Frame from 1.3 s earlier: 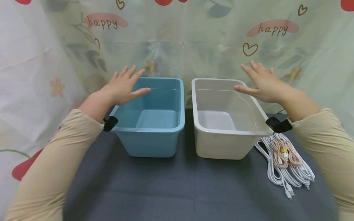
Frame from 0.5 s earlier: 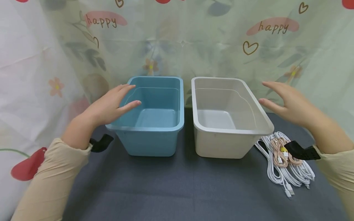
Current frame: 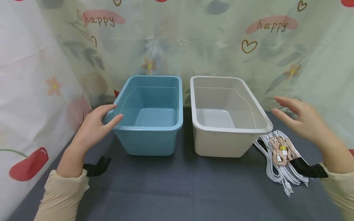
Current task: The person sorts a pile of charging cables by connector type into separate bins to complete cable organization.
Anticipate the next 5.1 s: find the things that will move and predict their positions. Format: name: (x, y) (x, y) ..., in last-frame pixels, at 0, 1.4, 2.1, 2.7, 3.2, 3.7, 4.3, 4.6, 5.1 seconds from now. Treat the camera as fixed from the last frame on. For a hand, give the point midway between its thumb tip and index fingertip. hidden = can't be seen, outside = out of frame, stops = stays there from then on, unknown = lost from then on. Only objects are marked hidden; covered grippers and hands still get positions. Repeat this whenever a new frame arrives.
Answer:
small pink coiled cable: (293, 152) (293, 152) (293, 152) (292, 151) (293, 150) (294, 136) (289, 117) (277, 107) (254, 95)
left hand: (123, 111) (110, 119) stops
right hand: (270, 106) (287, 136) (292, 148) (292, 150) (294, 148) (296, 136) (291, 117) (280, 108) (259, 96)

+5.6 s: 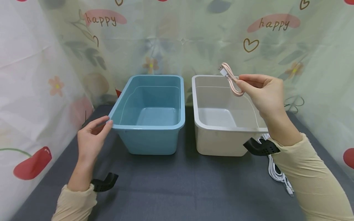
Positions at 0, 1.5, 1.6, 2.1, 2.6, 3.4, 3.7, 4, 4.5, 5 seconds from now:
small pink coiled cable: (232, 79) (174, 68) (172, 69) (169, 72) (169, 77) (156, 120) stops
right hand: (234, 80) (178, 70) (176, 70) (172, 72) (173, 77) (174, 73) (178, 66) (185, 65) (198, 78) (220, 93)

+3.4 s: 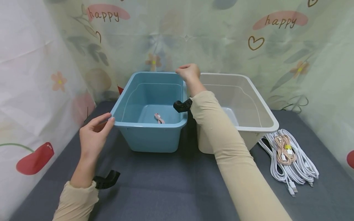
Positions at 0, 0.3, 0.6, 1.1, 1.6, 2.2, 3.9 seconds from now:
right hand: (177, 71) (181, 63) (189, 62) (202, 77) (224, 92) (273, 105) (279, 150)

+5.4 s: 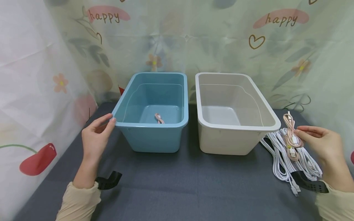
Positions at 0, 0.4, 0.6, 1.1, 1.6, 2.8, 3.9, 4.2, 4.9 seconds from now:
pink figure-eight cable bundle: (291, 131) (296, 119) (299, 113) (285, 100) (263, 84) (200, 73) (176, 74) (173, 74) (173, 79)
right hand: (290, 129) (294, 118) (299, 112) (284, 100) (262, 86) (202, 73) (178, 72) (176, 73) (174, 78)

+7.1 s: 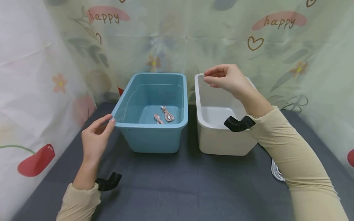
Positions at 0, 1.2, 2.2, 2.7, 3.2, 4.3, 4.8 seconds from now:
right hand: (203, 79) (265, 117) (292, 134) unknown

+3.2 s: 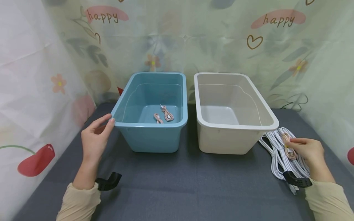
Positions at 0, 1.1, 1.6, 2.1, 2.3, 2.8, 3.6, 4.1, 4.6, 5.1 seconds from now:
pink cable with yellow tie: (289, 146) hidden hidden hidden (298, 113) (288, 104) (260, 93) (237, 85) (212, 78) (196, 72)

